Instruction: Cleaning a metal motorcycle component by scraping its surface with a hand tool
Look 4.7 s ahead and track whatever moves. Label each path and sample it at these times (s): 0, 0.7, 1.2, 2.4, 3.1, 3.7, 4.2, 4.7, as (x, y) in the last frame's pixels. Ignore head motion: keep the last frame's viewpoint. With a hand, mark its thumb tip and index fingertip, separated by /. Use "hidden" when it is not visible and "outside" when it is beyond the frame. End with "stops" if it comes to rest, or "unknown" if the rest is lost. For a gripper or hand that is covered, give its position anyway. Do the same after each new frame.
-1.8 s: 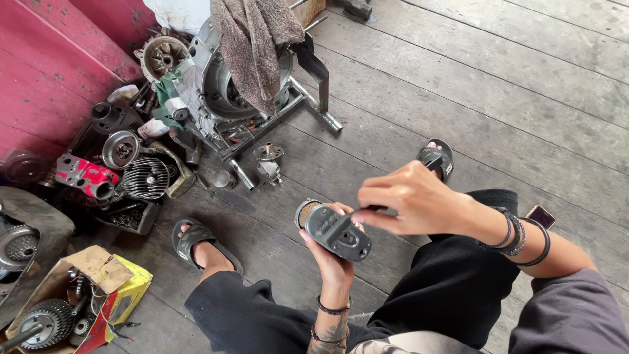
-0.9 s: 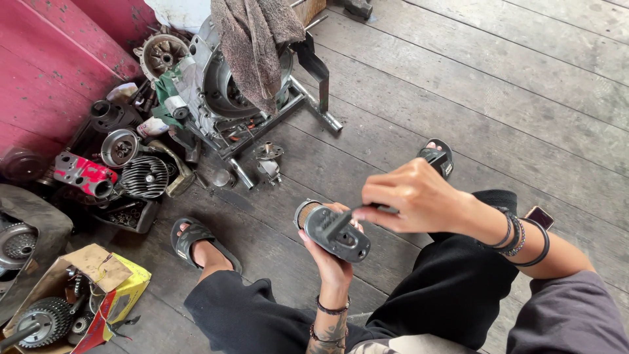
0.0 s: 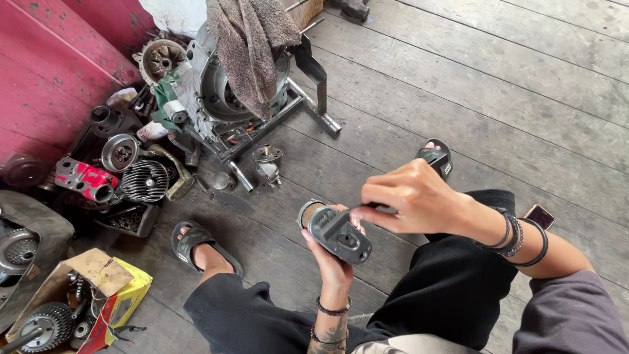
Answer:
oval metal air filter: (335, 233) (336, 233) (333, 232) (332, 232) (332, 232) (330, 230) (326, 230) (320, 228)
black-handled wire brush: (374, 206) (376, 198) (369, 215) (374, 207) (367, 196) (373, 195) (376, 192) (375, 189)
left hand: (294, 232)/(345, 211) (297, 232)/(347, 217) (291, 230)/(341, 213) (291, 231)/(338, 213) (291, 236)/(344, 215) (291, 231)/(338, 213) (290, 231)/(334, 216) (285, 232)/(327, 213)
right hand: (354, 213)/(372, 209) (356, 203)/(372, 203) (348, 225)/(364, 219) (353, 217)/(372, 210) (349, 203)/(363, 198) (349, 217)/(360, 210) (352, 215)/(368, 206) (353, 207)/(369, 202)

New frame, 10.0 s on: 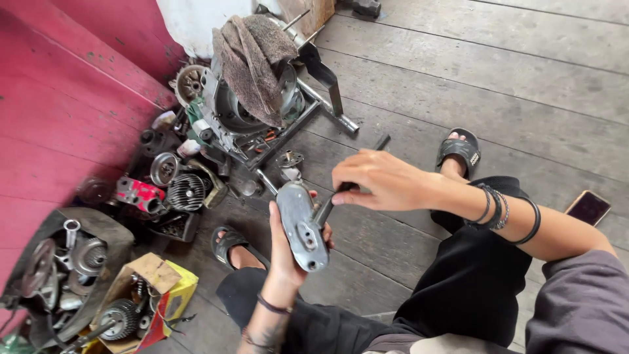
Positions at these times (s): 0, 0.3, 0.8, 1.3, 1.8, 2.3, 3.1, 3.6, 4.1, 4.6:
oval metal air filter: (302, 226) (313, 215) (312, 217) (310, 217) (310, 220) (311, 221) (307, 217) (315, 221) stops
black-handled wire brush: (344, 187) (351, 167) (348, 170) (350, 164) (346, 185) (345, 184) (346, 164) (340, 163) (343, 166) (339, 174)
left hand: (268, 204)/(316, 195) (293, 183)/(336, 207) (303, 181)/(337, 213) (298, 171)/(337, 200) (299, 162)/(333, 190) (297, 184)/(316, 172) (292, 182)/(312, 173) (302, 188)/(319, 177) (294, 184)/(310, 170) (298, 184)/(314, 171)
right hand: (333, 202)/(342, 193) (327, 200)/(348, 178) (325, 222)/(342, 193) (328, 206)/(345, 178) (325, 233)/(337, 201) (327, 233)/(338, 201) (325, 204)/(341, 176) (319, 199)/(335, 173) (320, 201)/(337, 176) (317, 209)/(335, 182)

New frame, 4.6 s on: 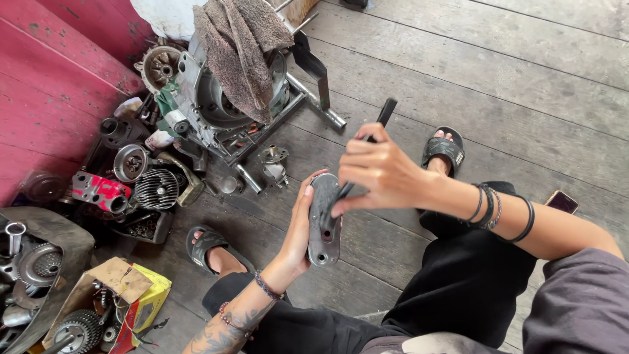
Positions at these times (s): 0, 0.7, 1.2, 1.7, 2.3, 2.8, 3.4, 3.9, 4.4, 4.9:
black-handled wire brush: (353, 177) (360, 173) (355, 189) (356, 186) (364, 190) (361, 202) (364, 175) (365, 182) (354, 207) (364, 177)
left hand: (309, 185)/(326, 171) (300, 185)/(313, 167) (304, 185)/(317, 167) (299, 183)/(312, 165) (299, 185)/(311, 164) (310, 189)/(322, 170) (302, 191)/(315, 168) (310, 190)/(322, 167) (313, 192)/(325, 168) (294, 187)/(307, 168)
right hand: (329, 214)/(348, 185) (326, 206)/(353, 180) (330, 230)/(345, 199) (328, 213)/(344, 201) (340, 209)/(357, 195) (334, 224)/(348, 212) (337, 198)/(355, 183) (340, 205)/(357, 188) (335, 244)/(345, 223) (339, 203)/(357, 184)

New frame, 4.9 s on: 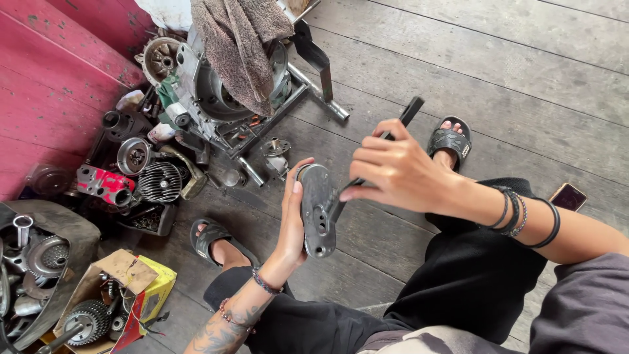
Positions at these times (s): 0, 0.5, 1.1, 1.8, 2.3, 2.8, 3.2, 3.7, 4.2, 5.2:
black-handled wire brush: (366, 171) (353, 196) (367, 177) (370, 162) (363, 188) (363, 181) (365, 172) (367, 175) (361, 184) (366, 175)
left hand: (295, 181)/(308, 162) (302, 184)/(314, 162) (300, 186)/(312, 163) (303, 186)/(315, 162) (284, 189)/(296, 160) (292, 190)/(299, 157) (296, 189)/(305, 158) (297, 194)/(313, 161) (304, 193)/(319, 157) (288, 177)/(309, 151)
right hand: (340, 198)/(358, 178) (330, 233)/(341, 211) (343, 183)/(365, 174) (348, 170)/(369, 166) (341, 200)/(359, 192) (340, 193)/(360, 184) (343, 184)/(362, 176) (342, 186)/(364, 178) (337, 206)/(353, 188) (333, 195)/(358, 180)

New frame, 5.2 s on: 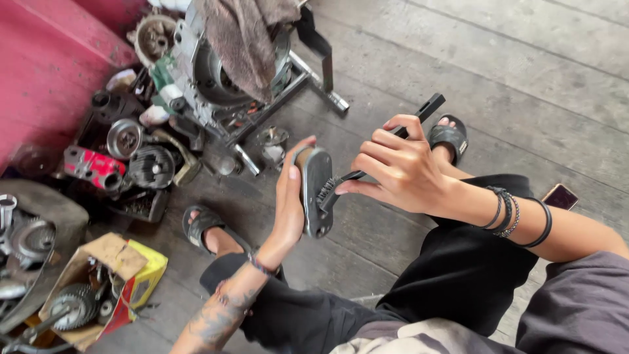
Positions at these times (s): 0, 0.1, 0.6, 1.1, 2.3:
oval metal air filter: (316, 191) (303, 178) (287, 162) (291, 169) (323, 183)
black-handled wire brush: (370, 165) (364, 168) (351, 216) (358, 219) (383, 164)
left hand: (289, 163)/(310, 138) (273, 158)/(289, 131) (254, 158)/(286, 136) (256, 162)/(294, 135) (300, 161)/(328, 144)
right hand: (335, 184)/(361, 170) (330, 190)/(352, 173) (338, 211)/(353, 221) (344, 219)/(365, 224) (353, 176)/(378, 171)

